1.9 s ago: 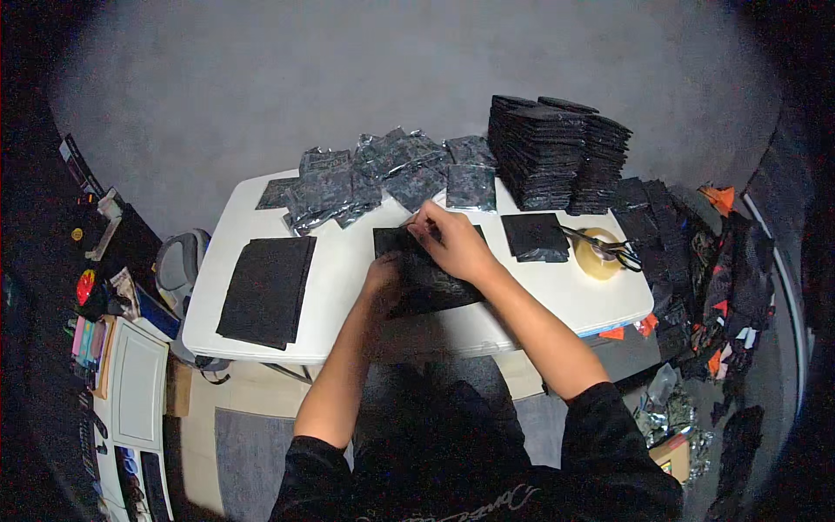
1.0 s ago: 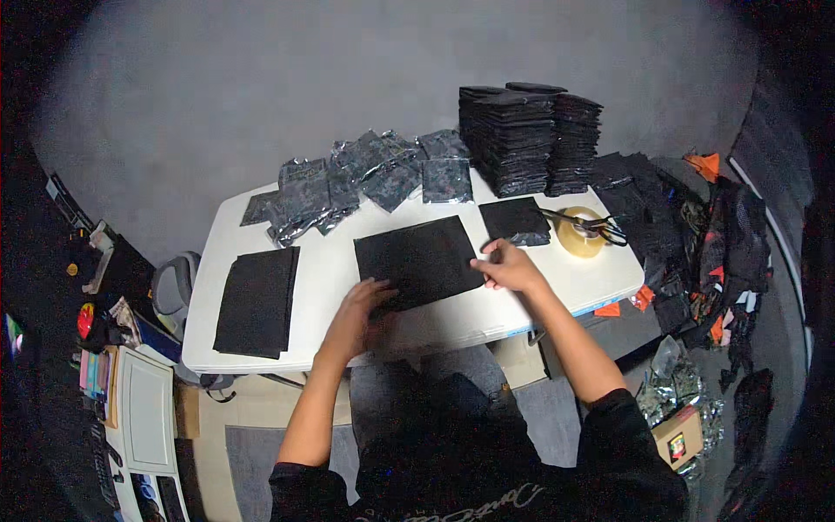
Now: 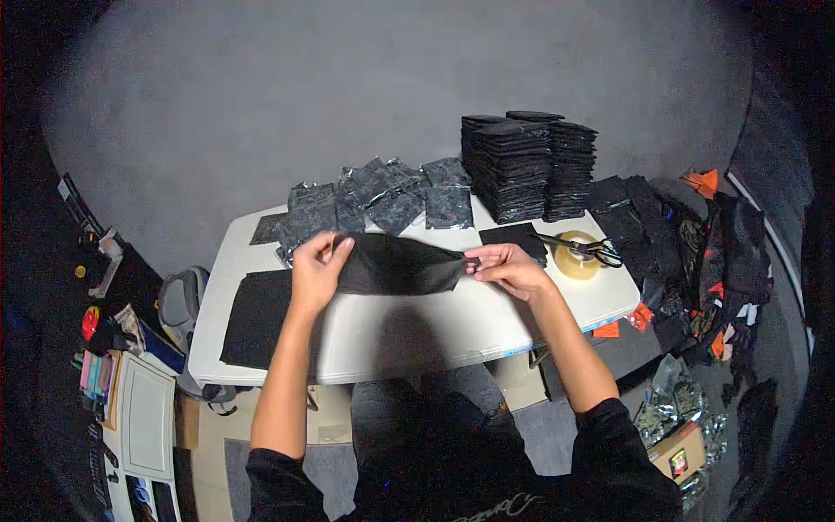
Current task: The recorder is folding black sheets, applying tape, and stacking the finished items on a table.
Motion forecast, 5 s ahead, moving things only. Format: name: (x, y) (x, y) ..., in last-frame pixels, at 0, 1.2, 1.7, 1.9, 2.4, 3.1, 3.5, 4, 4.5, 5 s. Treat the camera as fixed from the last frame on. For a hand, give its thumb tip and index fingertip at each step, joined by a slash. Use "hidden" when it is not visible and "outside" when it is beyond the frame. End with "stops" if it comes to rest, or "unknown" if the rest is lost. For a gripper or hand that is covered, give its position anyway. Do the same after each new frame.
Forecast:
black plastic sheet: (398, 265) (390, 259) (397, 272) (399, 248) (397, 240) (400, 238) (385, 235) (392, 226) (406, 223) (412, 228)
left hand: (350, 247)/(347, 250) (360, 209)/(354, 205) (404, 218)/(402, 206) (344, 244)/(336, 216) (334, 212)/(334, 215) (335, 214)/(335, 221) (314, 214)/(321, 223) (404, 302)/(393, 300) (425, 286)/(417, 289) (418, 302)/(410, 308)
right hand: (478, 276)/(467, 257) (466, 236)/(465, 239) (403, 229)/(404, 222) (409, 207)/(409, 205) (434, 193)/(429, 192) (432, 184)/(428, 185) (425, 186)/(423, 187) (405, 174)/(409, 175) (425, 168)/(425, 171) (430, 174)/(432, 175)

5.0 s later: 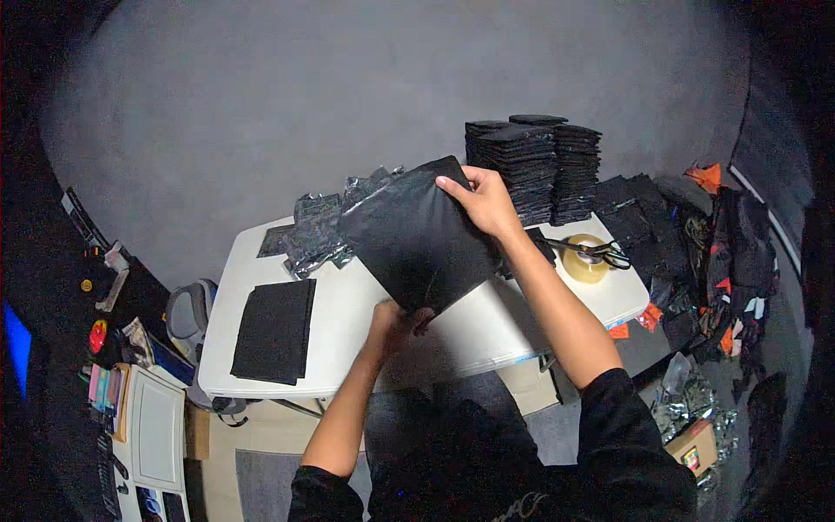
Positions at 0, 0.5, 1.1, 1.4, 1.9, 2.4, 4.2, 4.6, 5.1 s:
black plastic sheet: (420, 238) (409, 244) (393, 270) (385, 254) (388, 262) (395, 269) (412, 301) stops
left hand: (428, 311)/(420, 317) (361, 244)/(341, 214) (367, 235)/(372, 225) (360, 222)/(368, 213) (335, 239)/(331, 268) (335, 250)/(342, 249) (439, 288)/(432, 263) (437, 288)/(429, 260) (399, 282)/(378, 259)
right hand: (437, 183)/(440, 184) (416, 204)/(420, 202) (455, 262)/(453, 243) (438, 254)/(428, 242) (447, 237)/(442, 234) (451, 232)/(453, 236) (441, 280)/(441, 260) (439, 281)/(440, 259) (445, 274)/(452, 256)

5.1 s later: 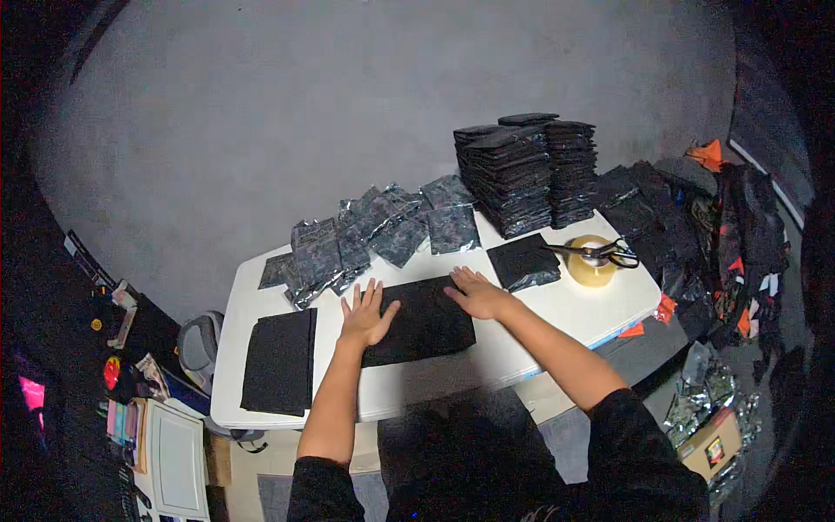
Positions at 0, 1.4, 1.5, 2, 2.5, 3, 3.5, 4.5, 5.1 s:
left hand: (399, 304)/(378, 282) (440, 362)/(448, 335) (436, 352)/(441, 334) (438, 350)/(431, 311) (453, 316)/(436, 284) (453, 329)/(431, 290) (418, 394)/(417, 372) (440, 312)/(427, 270) (436, 305)/(417, 270)
right hand: (446, 292)/(453, 271) (445, 303)/(432, 288) (443, 301)/(433, 287) (463, 331)/(449, 309) (448, 309)/(442, 283) (458, 324)/(453, 287) (471, 324)/(466, 288) (446, 304)/(444, 276) (443, 318)/(440, 281)

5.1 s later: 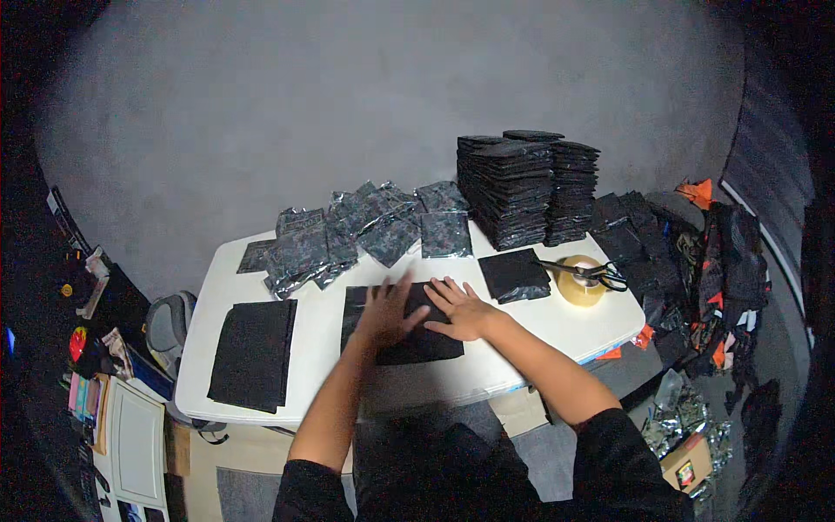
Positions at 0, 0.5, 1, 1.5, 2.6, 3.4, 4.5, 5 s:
left hand: (426, 310)/(410, 272) (419, 309)/(405, 273) (396, 335)/(384, 289) (448, 369)/(461, 322) (440, 358)/(458, 311) (387, 359)/(398, 320) (370, 340)/(355, 313) (365, 338)/(348, 310)
right hand: (432, 324)/(432, 286) (428, 319)/(427, 285) (468, 341)/(454, 288) (467, 358)/(460, 331) (476, 339)/(479, 333) (478, 339)/(475, 336) (467, 315)/(474, 322) (466, 316)/(476, 321)

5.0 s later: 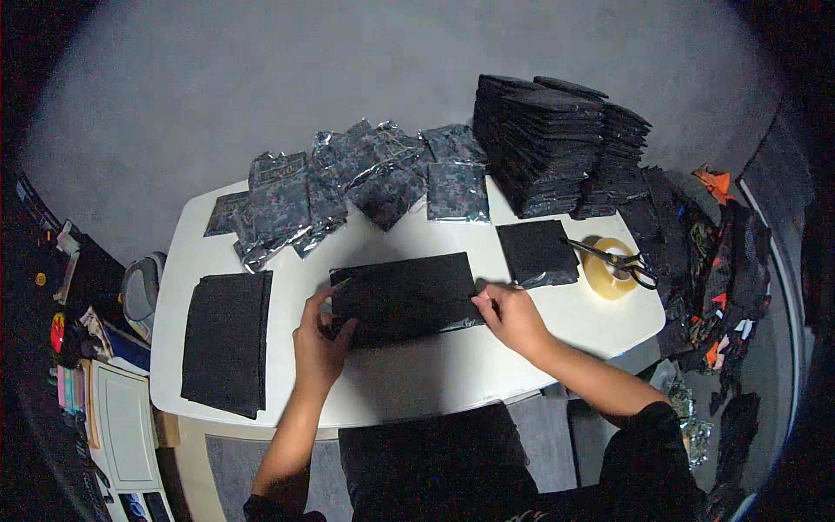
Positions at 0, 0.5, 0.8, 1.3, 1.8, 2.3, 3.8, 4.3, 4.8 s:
left hand: (354, 322)/(333, 289) (353, 332)/(331, 294) (346, 333)/(323, 296) (446, 353)/(458, 307) (452, 359)/(460, 313) (389, 376)/(365, 326) (450, 332)/(460, 305) (446, 317)/(460, 309) (439, 284)/(470, 306)
right hand: (478, 299)/(489, 305) (475, 302)/(487, 304) (473, 301)/(484, 303) (472, 302)/(484, 304) (467, 341)/(464, 304) (455, 359)/(464, 313) (467, 359)/(461, 317) (468, 352)/(463, 314) (468, 348)/(457, 321)

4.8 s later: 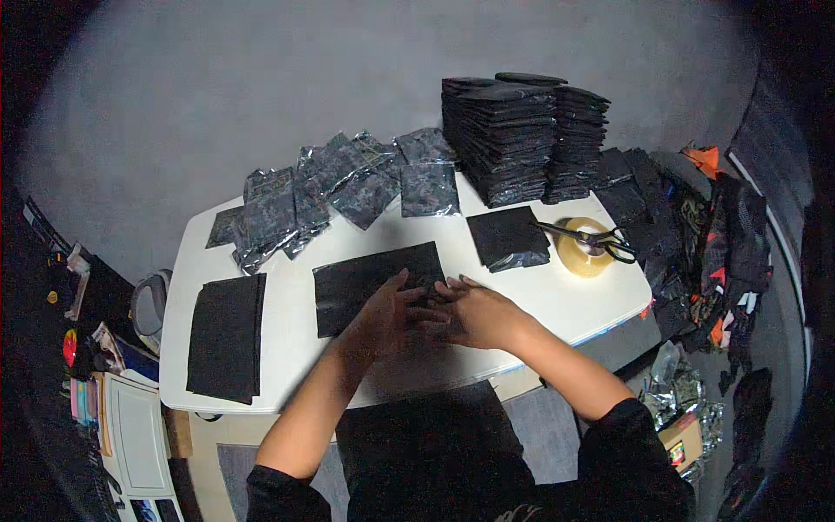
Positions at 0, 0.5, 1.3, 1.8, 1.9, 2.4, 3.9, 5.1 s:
left hand: (405, 271)/(439, 292) (390, 270)/(411, 291) (433, 317)/(410, 281) (435, 321)/(415, 285) (419, 320)/(402, 284) (394, 341)/(403, 326) (359, 297)/(375, 285) (366, 293)/(386, 291)
right hand: (443, 333)/(431, 308) (439, 336)/(431, 306) (443, 311)/(441, 272) (437, 316)/(433, 272) (446, 312)/(446, 271) (462, 318)/(459, 296) (443, 310)/(436, 289) (413, 313)/(406, 275)

